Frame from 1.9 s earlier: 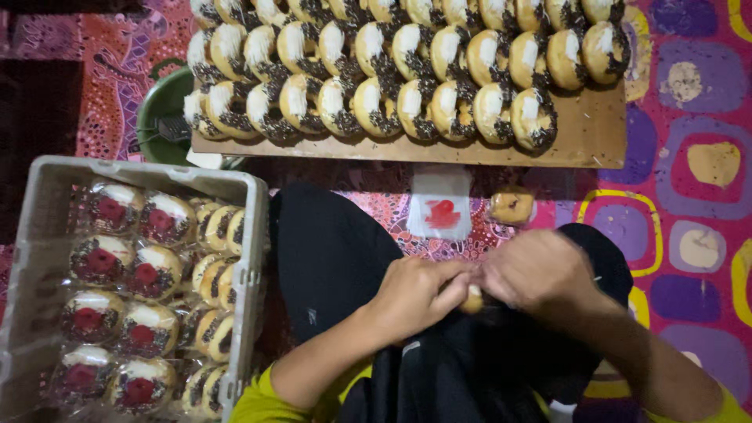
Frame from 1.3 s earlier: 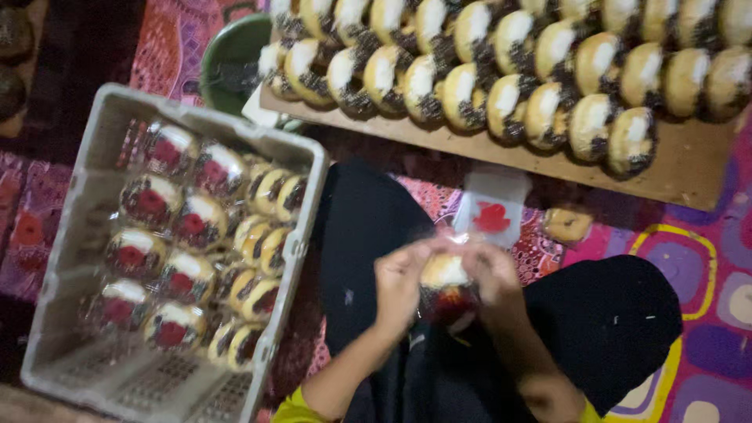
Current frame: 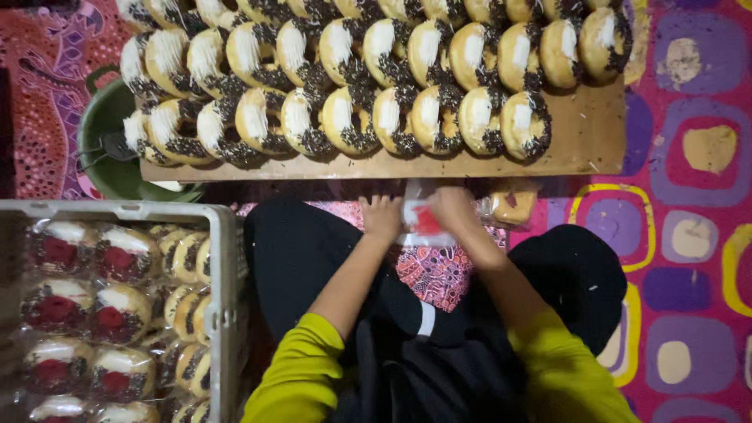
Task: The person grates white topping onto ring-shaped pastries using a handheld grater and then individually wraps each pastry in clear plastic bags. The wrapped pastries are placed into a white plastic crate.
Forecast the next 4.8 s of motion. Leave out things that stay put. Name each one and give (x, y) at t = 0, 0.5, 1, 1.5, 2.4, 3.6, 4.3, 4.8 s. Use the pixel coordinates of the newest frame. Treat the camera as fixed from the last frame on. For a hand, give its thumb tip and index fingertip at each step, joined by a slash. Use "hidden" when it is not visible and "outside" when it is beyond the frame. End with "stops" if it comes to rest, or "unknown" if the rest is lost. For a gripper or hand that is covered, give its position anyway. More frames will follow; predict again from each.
ring pastry with white topping and sprinkles: (525, 125) (525, 125) (535, 117) (561, 137) (431, 222) (379, 332) (411, 254) (517, 199)
clear plastic bag with red logo: (423, 219) (410, 214) (391, 219) (376, 214) (424, 214) (384, 330) (412, 253) (517, 196)
left hand: (415, 230)/(399, 199) (396, 199)/(376, 190) (367, 205)/(385, 204) (352, 211)/(365, 207) (432, 223)/(438, 211) (344, 288)/(359, 271) (370, 304)/(366, 278) (125, 94)/(129, 97)
right hand: (432, 197)/(438, 185) (415, 229)/(413, 212) (514, 123)/(603, 86) (521, 156)/(629, 155) (465, 259)/(498, 231) (392, 286)/(377, 276) (429, 255)/(434, 231) (662, 131)/(667, 138)

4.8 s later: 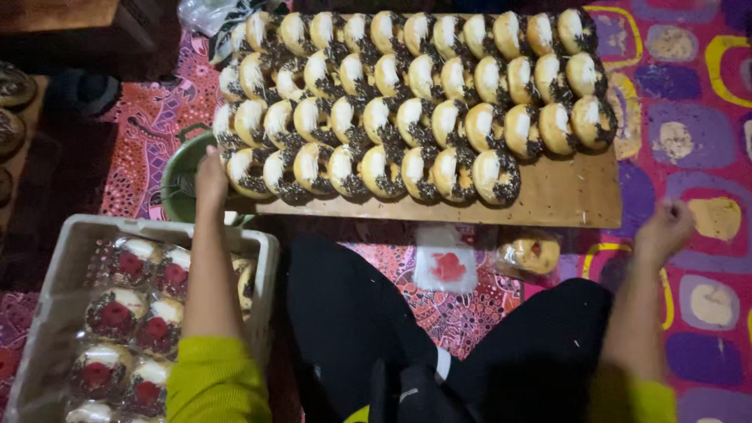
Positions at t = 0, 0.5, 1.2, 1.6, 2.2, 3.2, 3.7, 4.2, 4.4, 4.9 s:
brown board with rows of topped pastries: (417, 120) (396, 118) (404, 124) (410, 143) (411, 152) (422, 150) (412, 136) (403, 124) (396, 133) (377, 120)
left hand: (209, 146)/(209, 149) (152, 140)/(209, 149) (131, 166)/(187, 172) (152, 174)/(201, 181) (160, 174)/(206, 185) (153, 164)/(207, 172) (156, 150)/(188, 153) (153, 151)/(203, 163) (160, 147)/(181, 153) (502, 243)/(497, 255)
right hand: (653, 202)/(659, 208) (626, 158)/(614, 179) (650, 191)/(635, 194) (648, 196)/(630, 200) (644, 200)/(631, 203) (656, 186)/(640, 187) (632, 182)/(621, 189) (620, 165)/(612, 177) (613, 166)/(606, 175) (562, 251)/(551, 253)

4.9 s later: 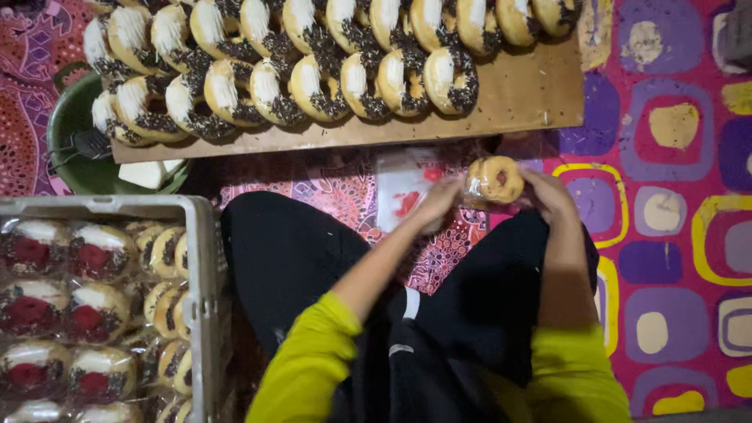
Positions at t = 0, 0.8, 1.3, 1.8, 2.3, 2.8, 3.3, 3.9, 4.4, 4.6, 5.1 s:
wrapped ring pastry: hidden (503, 262) (296, 396) (141, 264) (114, 270) (128, 351) (136, 364) (146, 382) stops
wrapped ring pastry: hidden (496, 219) hidden hidden hidden (149, 322) stops
ring pastry with white topping and sprinkles: (497, 180) (450, 243) hidden hidden hidden (148, 263) stops
clear plastic bag with red logo: hidden hidden hidden hidden hidden hidden hidden hidden hidden (406, 202) (401, 218)
left hand: (462, 170)/(458, 182) (423, 263)/(404, 212) (263, 394)/(306, 330) (113, 264)/(104, 244) (166, 273)/(88, 252) (168, 362)/(107, 337) (188, 356)/(119, 331) (235, 277)/(196, 259) (376, 195)/(360, 179) (374, 195)/(365, 180) (380, 202)/(400, 198)
right hand: (522, 168)/(511, 172) (494, 215)/(493, 192) (348, 415)/outside (393, 279)/(382, 239) (398, 260)/(390, 231) (408, 255)/(402, 228) (414, 248)/(408, 226) (530, 205)/(526, 191) (419, 181)/(436, 167) (402, 210)/(412, 197) (417, 221)/(418, 207)

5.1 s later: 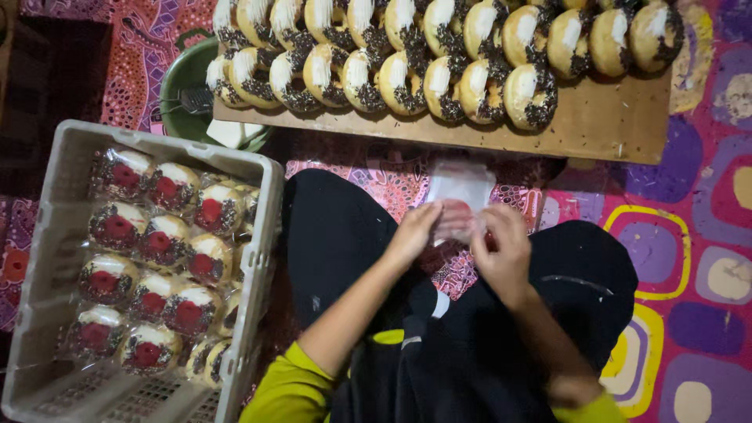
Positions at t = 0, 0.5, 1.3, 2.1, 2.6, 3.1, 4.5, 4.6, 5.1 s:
ring pastry with white topping and sprinkles: (530, 96) (530, 96) (530, 96) (577, 114) (511, 206) (528, 213) (468, 306) (448, 348) (341, 227)
clear plastic bag with red logo: (455, 220) (463, 264) (480, 201) (382, 168) (447, 159) (481, 170) (474, 305) (448, 348) (339, 227)
left hand: (438, 201)/(457, 201) (448, 230)/(445, 227) (411, 193)/(441, 180) (353, 161)/(372, 159) (409, 141)/(434, 138) (481, 170)/(453, 135) (448, 302)/(463, 292) (448, 326)/(473, 321) (338, 230)/(341, 224)
right hand: (471, 225)/(476, 212) (474, 247)/(463, 243) (488, 306)/(492, 222) (551, 143)/(652, 121) (505, 232)/(627, 181) (511, 244)/(635, 189) (578, 245)/(590, 212) (519, 298)/(528, 242) (392, 206)/(386, 207)

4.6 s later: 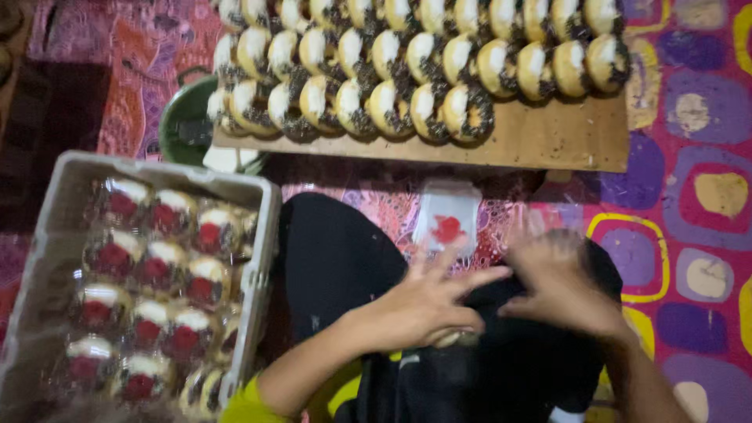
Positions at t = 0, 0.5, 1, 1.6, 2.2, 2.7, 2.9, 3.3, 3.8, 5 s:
ring pastry with white topping and sprinkles: (449, 335) (350, 228) (362, 237) (532, 193) stops
ring pastry with white topping and sprinkles: (468, 113) (468, 113) (468, 113) (468, 113) (468, 113) (468, 113) (525, 111) (522, 214) (495, 183) (505, 297)
clear plastic bag with red logo: (449, 335) (352, 227) (362, 237) (533, 195) stops
clear plastic bag with red logo: hidden hidden hidden (452, 218) (358, 166) (359, 156) (390, 145) (415, 163) (481, 173) (502, 287)
left hand: (447, 319)/(470, 311) (333, 235)/(335, 230) (345, 250)/(341, 239) (431, 224)/(427, 179) (365, 163)/(386, 161) (366, 170)/(393, 156) (406, 158)/(436, 142) (417, 170)/(441, 164) (480, 176)/(482, 174) (496, 274)/(505, 256)
right hand: (512, 288)/(516, 234) (384, 209)/(378, 211) (392, 227)/(390, 214) (437, 196)/(439, 192) (466, 147)/(496, 126) (502, 148)/(593, 105) (488, 135)/(576, 118) (507, 241)/(616, 194) (498, 227)/(593, 174) (542, 257)/(549, 244)

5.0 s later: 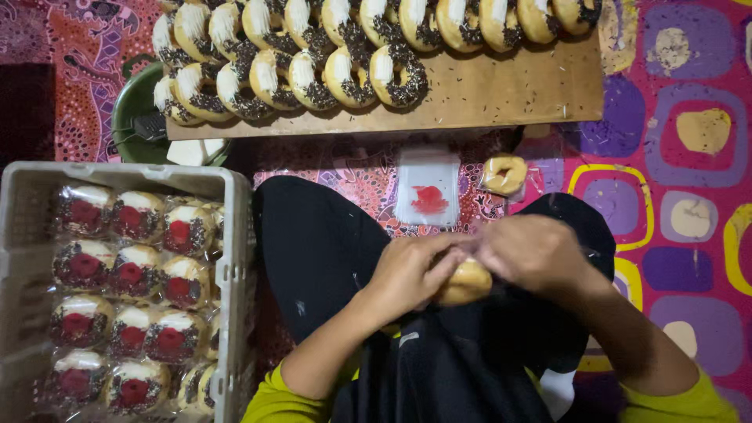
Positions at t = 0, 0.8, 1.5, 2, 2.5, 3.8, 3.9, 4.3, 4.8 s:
ring pastry with white topping and sprinkles: (505, 175) (505, 175) (505, 175) (505, 175) (505, 175) (505, 175) (505, 175) (506, 167) (426, 207)
ring pastry with white topping and sprinkles: (463, 282) (434, 293) (449, 270) (409, 252) (371, 281) (435, 201) (479, 182) (479, 171) (410, 211)
clear plastic bag with red logo: (508, 176) (508, 176) (508, 176) (508, 176) (508, 176) (508, 176) (507, 175) (507, 169) (426, 207)
clear plastic bag with red logo: (463, 273) (437, 278) (451, 269) (410, 254) (371, 284) (436, 204) (479, 184) (479, 174) (410, 211)
left hand: (453, 259)/(461, 241) (435, 240)/(430, 235) (393, 218)/(368, 180) (376, 233)/(390, 215) (318, 246)/(355, 230) (412, 212)/(410, 205) (456, 190)/(452, 183) (460, 194)/(451, 167) (397, 227)/(390, 205)
right hand: (502, 240)/(508, 226) (484, 327)/(422, 292) (469, 267)/(452, 227) (429, 258)/(440, 215) (396, 227)/(374, 229) (443, 204)/(448, 186) (480, 185)/(487, 171) (502, 177)/(483, 173) (410, 238)/(400, 224)

